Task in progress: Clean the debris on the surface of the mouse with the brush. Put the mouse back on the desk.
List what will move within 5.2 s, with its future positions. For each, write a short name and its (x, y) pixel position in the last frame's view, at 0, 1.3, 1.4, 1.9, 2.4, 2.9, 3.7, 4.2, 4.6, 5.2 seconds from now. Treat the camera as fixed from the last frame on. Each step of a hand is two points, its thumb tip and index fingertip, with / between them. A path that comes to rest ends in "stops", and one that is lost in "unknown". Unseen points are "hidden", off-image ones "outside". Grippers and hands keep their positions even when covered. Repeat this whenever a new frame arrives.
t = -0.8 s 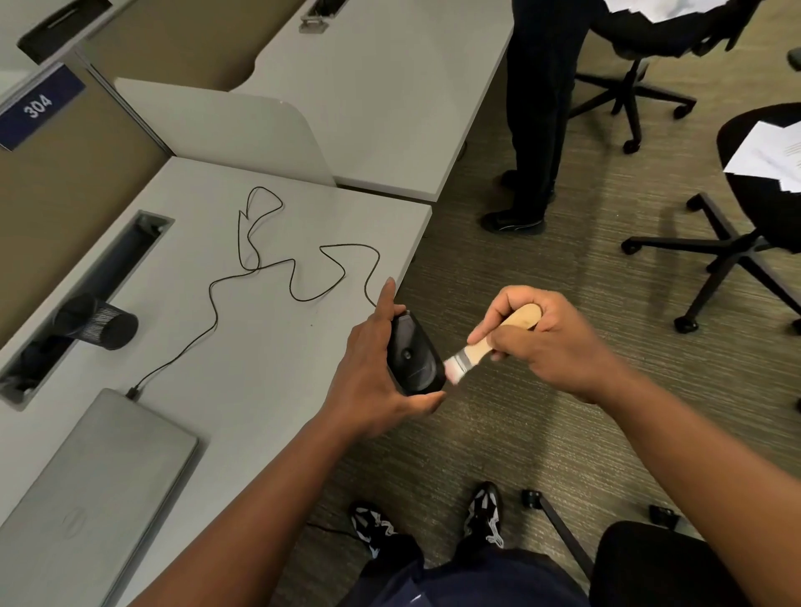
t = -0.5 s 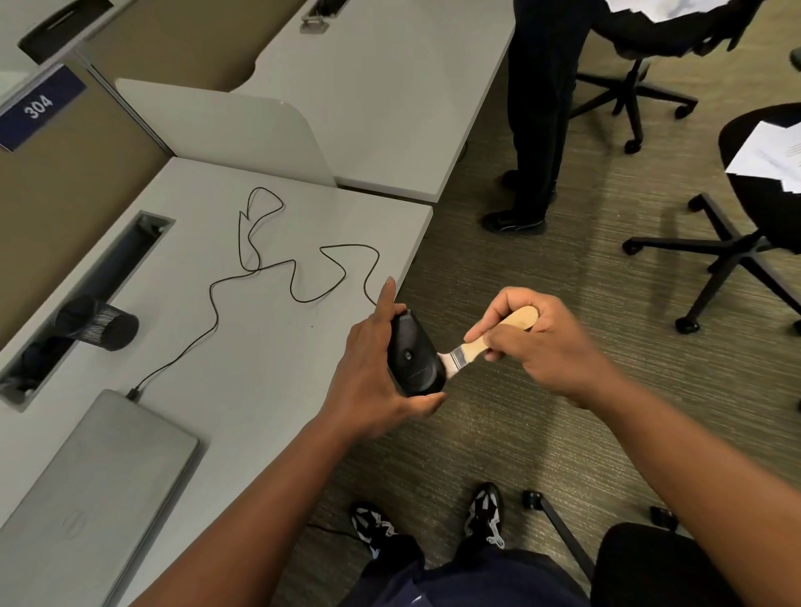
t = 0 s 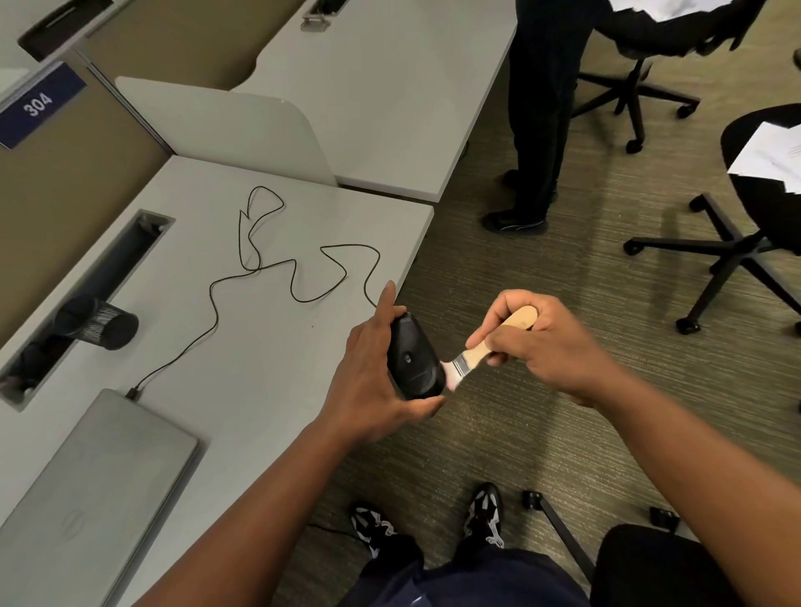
black wired mouse: (414, 358) (427, 350) (428, 348) (424, 341) (422, 343) (404, 340) (343, 343) (304, 337) (301, 346) (289, 339)
small wooden-handled brush: (489, 345) (471, 384) (468, 380) (481, 350) (450, 301) (459, 325) (373, 292) (342, 349) (359, 328) (318, 334)
left hand: (441, 407)/(388, 284) (462, 398)/(398, 281) (462, 394)/(402, 283) (446, 400)/(393, 278) (440, 399)/(394, 276) (424, 393)/(374, 283) (367, 394)/(316, 290) (333, 385)/(277, 288) (325, 387)/(277, 303) (318, 359)/(250, 314)
right hand: (487, 339)/(482, 340) (457, 371)/(435, 333) (456, 368)/(434, 332) (473, 343)/(453, 313) (449, 313)/(428, 290) (457, 331)/(433, 330) (372, 293)/(354, 288) (339, 342)/(329, 350) (346, 335)/(328, 344) (289, 366)/(311, 333)

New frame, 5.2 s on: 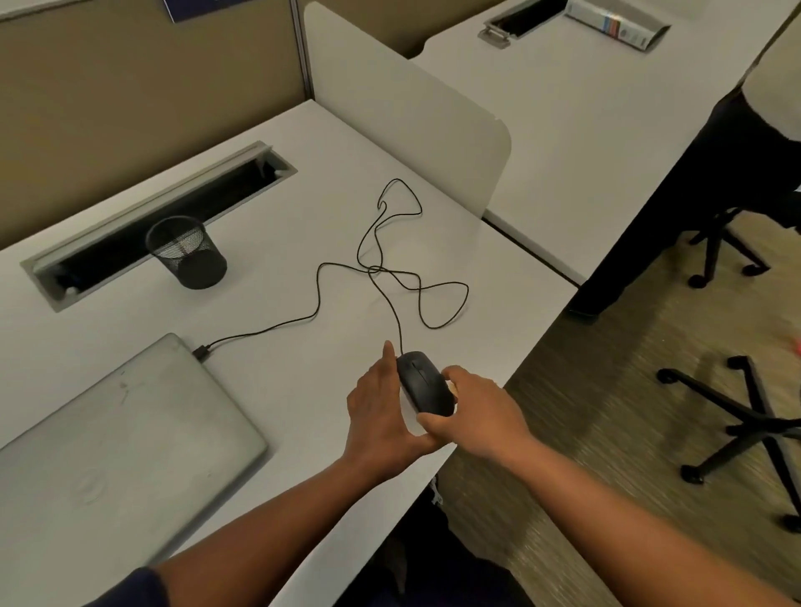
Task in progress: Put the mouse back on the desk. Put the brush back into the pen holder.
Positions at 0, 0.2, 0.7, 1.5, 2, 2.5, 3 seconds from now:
black wired mouse: (425, 384) (421, 357) (427, 303) stops
small wooden-handled brush: (454, 390) (449, 361) (449, 309) (453, 279) (421, 263) (208, 233) (181, 238)
left hand: (456, 425)/(391, 337) (424, 392)/(375, 319) (400, 328)/(377, 271) (395, 325)/(377, 275) (314, 336)/(290, 303) (146, 373)/(128, 351) (146, 375)/(133, 365)
right hand: (416, 416)/(437, 381) (416, 385)/(431, 350) (427, 327)/(440, 304) (443, 266)/(436, 261) (404, 232)/(399, 251) (216, 242)/(206, 232) (180, 236)/(174, 227)

